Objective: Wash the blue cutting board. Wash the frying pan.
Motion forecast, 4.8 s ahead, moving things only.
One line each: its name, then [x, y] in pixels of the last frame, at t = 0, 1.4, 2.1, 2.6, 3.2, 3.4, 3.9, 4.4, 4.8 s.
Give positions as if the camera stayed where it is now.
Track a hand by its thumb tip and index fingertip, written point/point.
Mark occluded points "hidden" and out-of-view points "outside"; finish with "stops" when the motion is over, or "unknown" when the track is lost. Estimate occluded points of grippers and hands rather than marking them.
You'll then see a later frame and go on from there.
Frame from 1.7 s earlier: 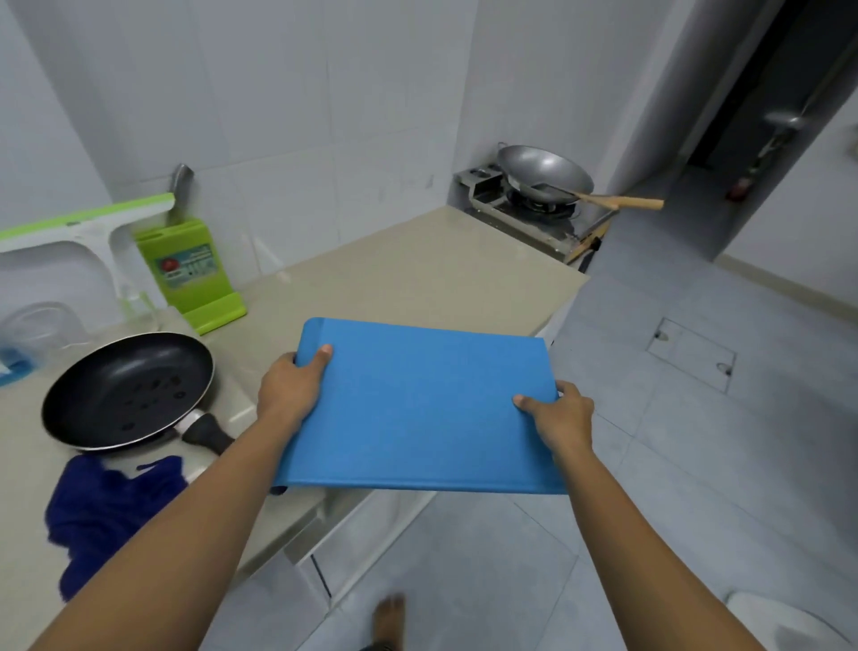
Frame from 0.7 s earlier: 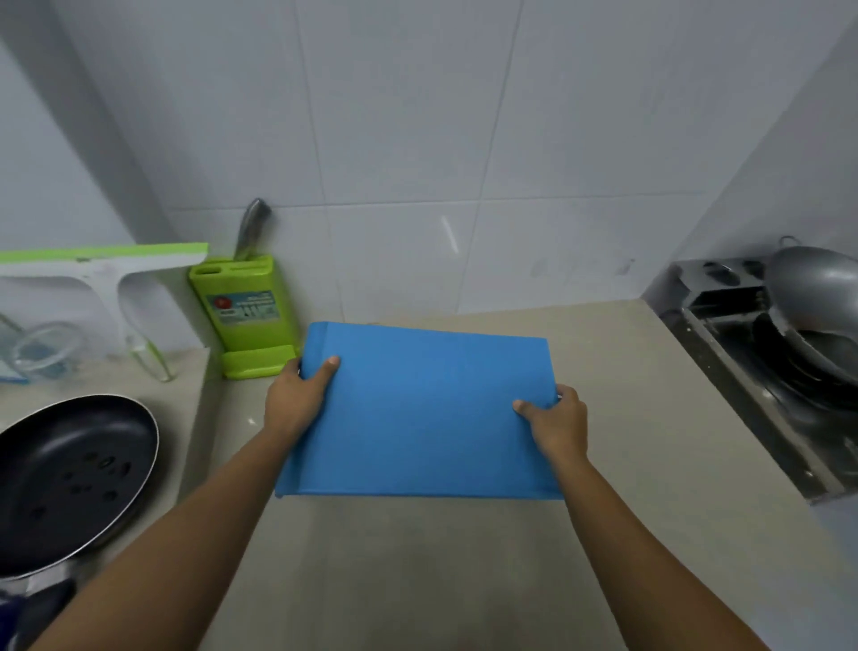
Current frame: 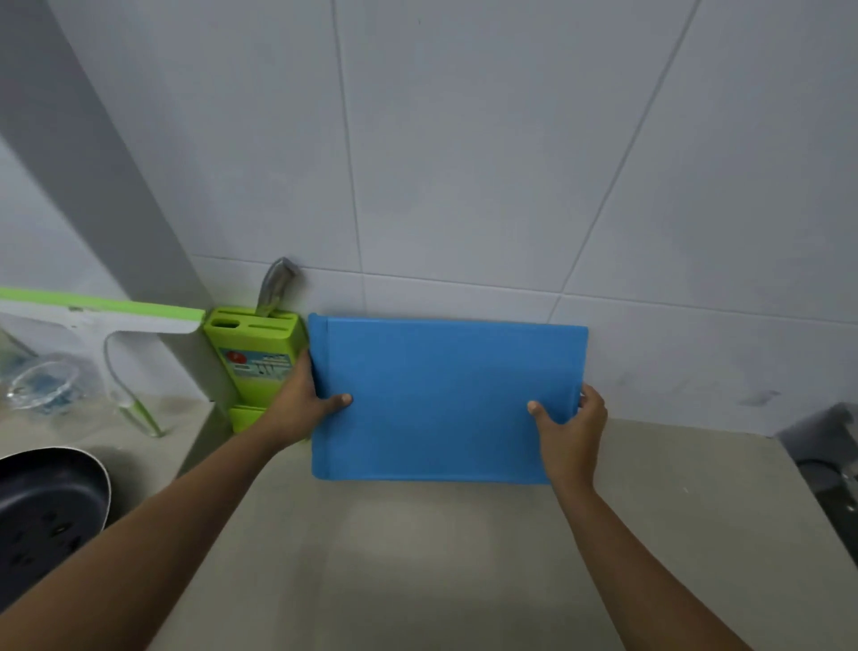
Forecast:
blue cutting board: [446, 400] [449, 388] [450, 371] [450, 371] [450, 371] [450, 371] [450, 371] hidden hidden
black frying pan: [30, 526] [30, 526] [30, 526] [30, 526] [27, 537] [28, 541] outside outside outside
left hand: [360, 396]/[330, 349] [357, 403]/[314, 360] [215, 528]/[170, 482] outside outside outside outside outside outside
right hand: [532, 403]/[574, 386] [523, 408]/[568, 389] [384, 476]/[420, 443] [130, 570]/[185, 523] [58, 599]/[43, 575] [49, 615]/[91, 537] outside outside outside

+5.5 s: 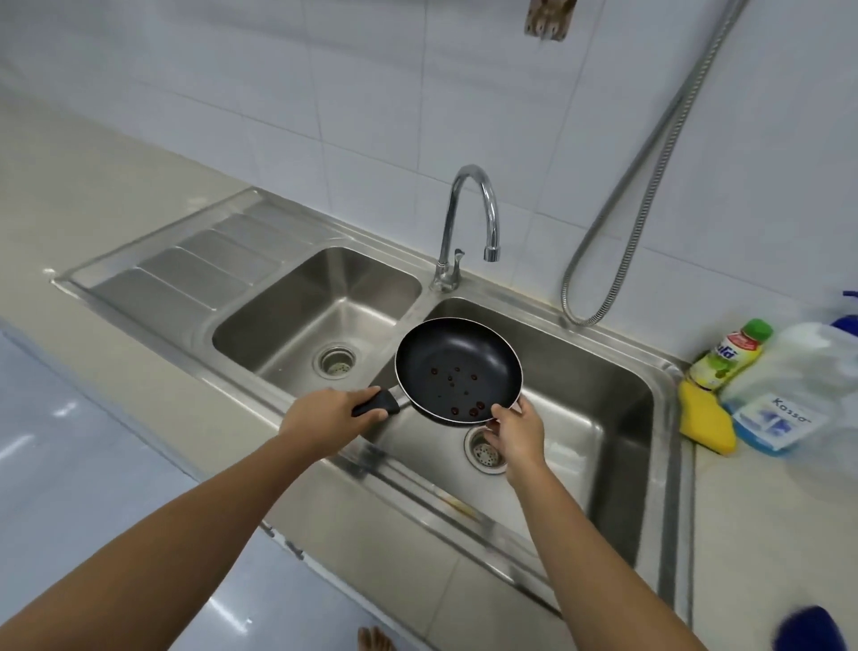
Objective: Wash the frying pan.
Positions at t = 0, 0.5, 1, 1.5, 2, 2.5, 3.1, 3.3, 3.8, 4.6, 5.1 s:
black frying pan: [459, 370] [450, 354] [453, 347] [454, 341] [456, 344] [456, 345] [451, 348] [460, 349] [542, 378] [572, 402] [477, 405]
yellow sponge: [705, 417] [705, 417] [705, 417] [705, 417] [705, 417] [705, 417] [705, 417] [705, 417] [705, 417] [604, 394] [458, 417]
chrome faucet lever: [457, 262] [457, 262] [459, 262] [444, 276] [444, 276] [445, 273] [455, 267] stops
left hand: [385, 405]/[380, 382] [384, 377]/[386, 359] [383, 368]/[390, 352] [383, 365]/[391, 351] [383, 367]/[388, 352] [384, 368]/[388, 352] [385, 366]/[389, 352] [395, 366]/[398, 352] [477, 392]/[475, 378] [507, 405]/[505, 394] [414, 411]/[416, 401]
right hand: [497, 412]/[501, 389] [454, 329]/[481, 305] [437, 273]/[461, 246] [419, 299]/[440, 264] [414, 313]/[440, 269] [418, 309]/[443, 265] [434, 280]/[465, 244] [450, 291]/[472, 259] [642, 392]/[661, 372] [592, 399]/[610, 379] [449, 430]/[466, 408]

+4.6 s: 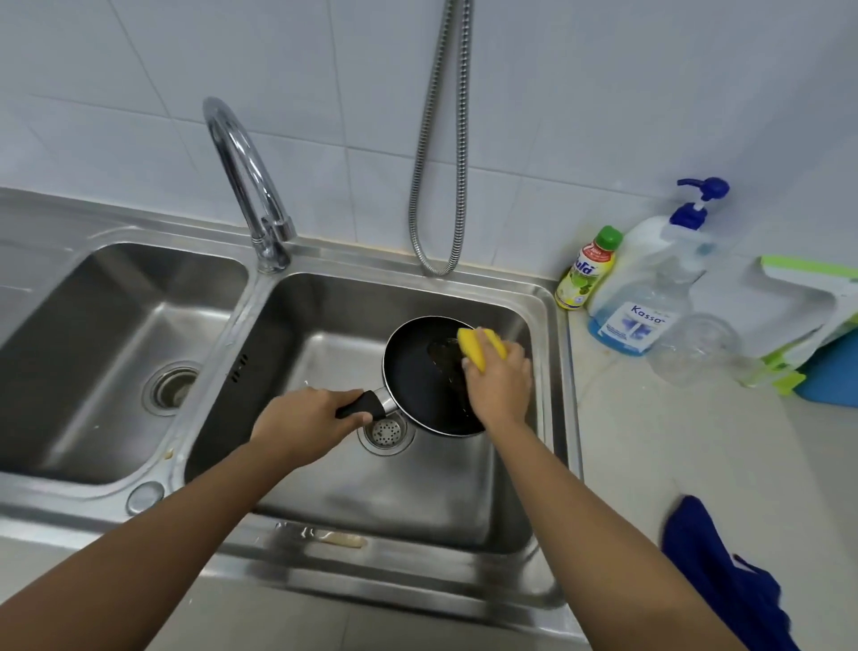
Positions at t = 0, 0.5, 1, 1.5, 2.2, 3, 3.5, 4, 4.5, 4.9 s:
black frying pan: [444, 376] [339, 414] [294, 427] [290, 427] [294, 416] [293, 414] [295, 419] [288, 408] [285, 408] [282, 413]
yellow sponge: [480, 348] [334, 420] [331, 426] [316, 416] [315, 396] [272, 392] [264, 408] [235, 417] [246, 451] [245, 453]
left hand: [370, 406]/[370, 388] [258, 452]/[264, 432] [207, 465]/[213, 434] [201, 467]/[208, 432] [202, 465]/[206, 434] [200, 466]/[207, 432] [200, 467]/[208, 430] [197, 464]/[203, 428] stops
right hand: [468, 357]/[483, 328] [323, 441]/[342, 405] [315, 438]/[323, 406] [308, 430]/[309, 397] [310, 407]/[305, 384] [260, 407]/[266, 379] [249, 417]/[261, 395] [227, 422]/[221, 438] [236, 448]/[236, 465] [235, 460]/[241, 445]

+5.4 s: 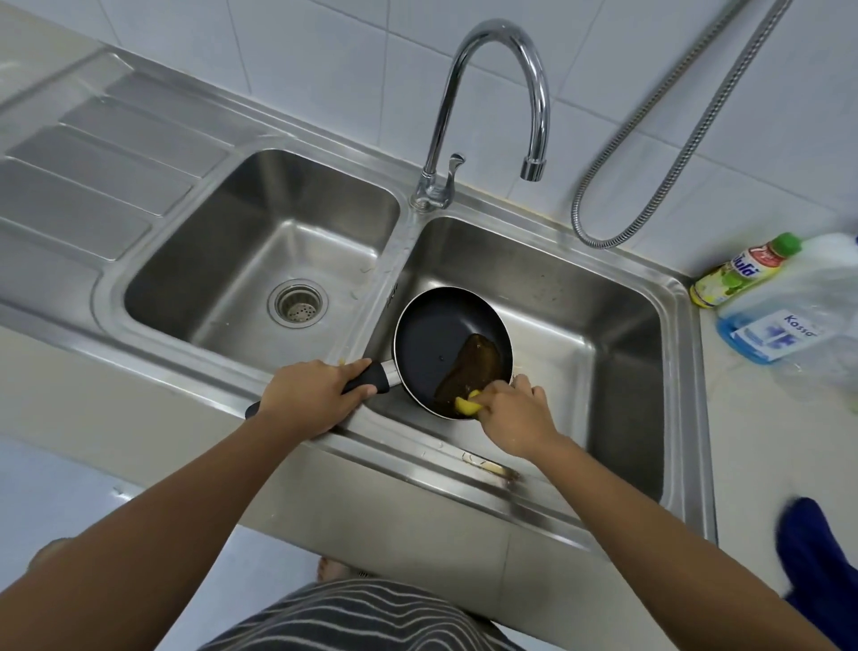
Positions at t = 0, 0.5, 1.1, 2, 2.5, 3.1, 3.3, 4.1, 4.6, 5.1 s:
black frying pan: [453, 352] [452, 351] [453, 352] [455, 357] [455, 356] [452, 350] [450, 347] [456, 356] [493, 349] [596, 313]
yellow sponge: [471, 403] [497, 366] [482, 332] [443, 343] [451, 356] [423, 327] [469, 325] [422, 394] [532, 376] [642, 358]
left hand: [374, 377]/[371, 345] [373, 374]/[372, 343] [374, 377]/[371, 347] [373, 379]/[371, 351] [373, 378]/[371, 348] [372, 377]/[369, 346] [374, 376]/[370, 346] [373, 379]/[371, 349] [407, 370]/[408, 344] [524, 348]/[518, 333]
right hand: [484, 402]/[469, 400] [503, 378]/[486, 368] [498, 367]/[481, 348] [435, 359]/[435, 329] [444, 368]/[447, 341] [420, 349]/[414, 320] [473, 348]/[467, 322] [424, 396]/[417, 407] [462, 376]/[472, 392] [637, 368]/[641, 341]

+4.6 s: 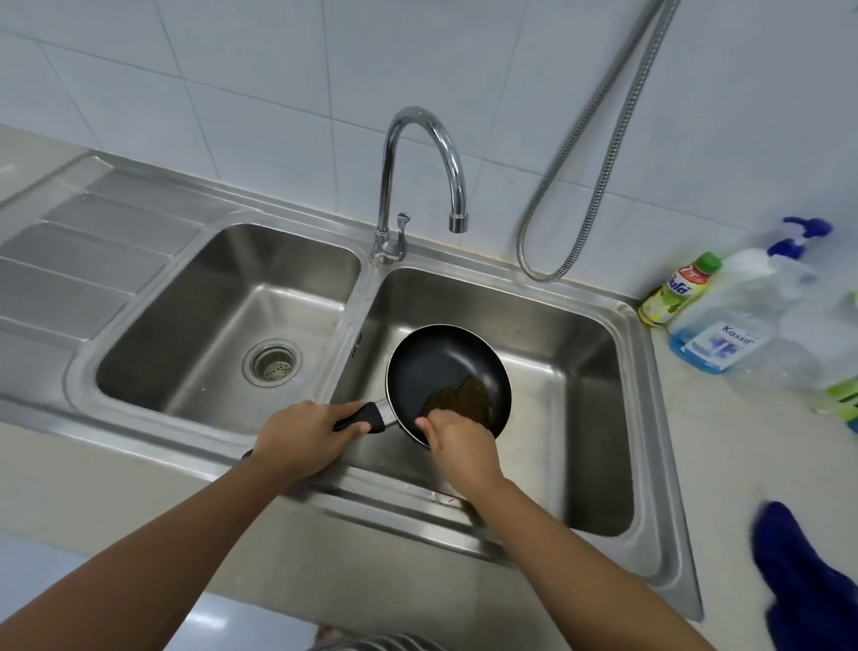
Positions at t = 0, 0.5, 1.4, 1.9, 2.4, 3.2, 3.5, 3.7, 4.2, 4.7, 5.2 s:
black frying pan: [448, 387] [539, 343] [577, 351] [539, 349] [460, 311] [424, 329] [421, 333] [415, 332] [425, 336] stops
yellow sponge: [491, 409] [592, 380] [658, 349] stops
chrome faucet lever: [402, 228] [402, 228] [402, 228] [402, 228] [402, 228] [402, 228] [402, 228] [402, 228] [396, 235] [389, 255] [389, 255]
left hand: [366, 416]/[368, 391] [475, 383]/[470, 369] [514, 381]/[476, 389] [454, 392]/[408, 385] [338, 359]/[307, 353] [324, 353]/[294, 353] [332, 348]/[304, 363] [338, 347]/[309, 364] [346, 356]/[321, 376] stops
right hand: [422, 416]/[436, 431] [588, 391]/[589, 364] [624, 344]/[619, 340] [594, 350]/[589, 343] [532, 321]/[528, 310] [501, 330]/[494, 320] [493, 330]/[485, 322] [450, 291]/[456, 270] [387, 251]/[397, 213] [366, 313]/[376, 265] [366, 316]/[376, 270]

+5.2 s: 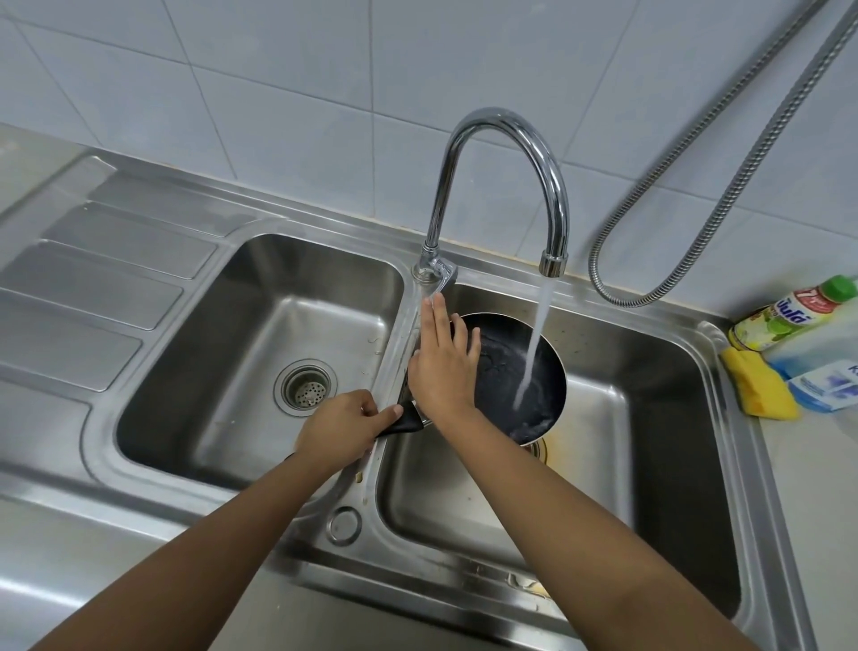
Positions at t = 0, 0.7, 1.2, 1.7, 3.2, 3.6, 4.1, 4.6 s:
black frying pan: [495, 380] [497, 383] [494, 384] [493, 385] [497, 423] [515, 436] [578, 432] [601, 432]
chrome faucet lever: [446, 279] [446, 279] [444, 265] [458, 247] stops
left hand: [399, 403]/[372, 424] [401, 402]/[372, 423] [399, 403]/[370, 423] [399, 404]/[369, 423] [404, 415]/[369, 428] [415, 431]/[374, 441] [481, 452]/[437, 442] [468, 481]/[441, 497]
right hand: [418, 352]/[430, 297] [416, 353]/[436, 300] [442, 292]/[441, 238] [467, 242]/[486, 196] [469, 483]/[466, 487] [567, 463]/[582, 421] [621, 458]/[614, 430] [686, 449]/[682, 417]

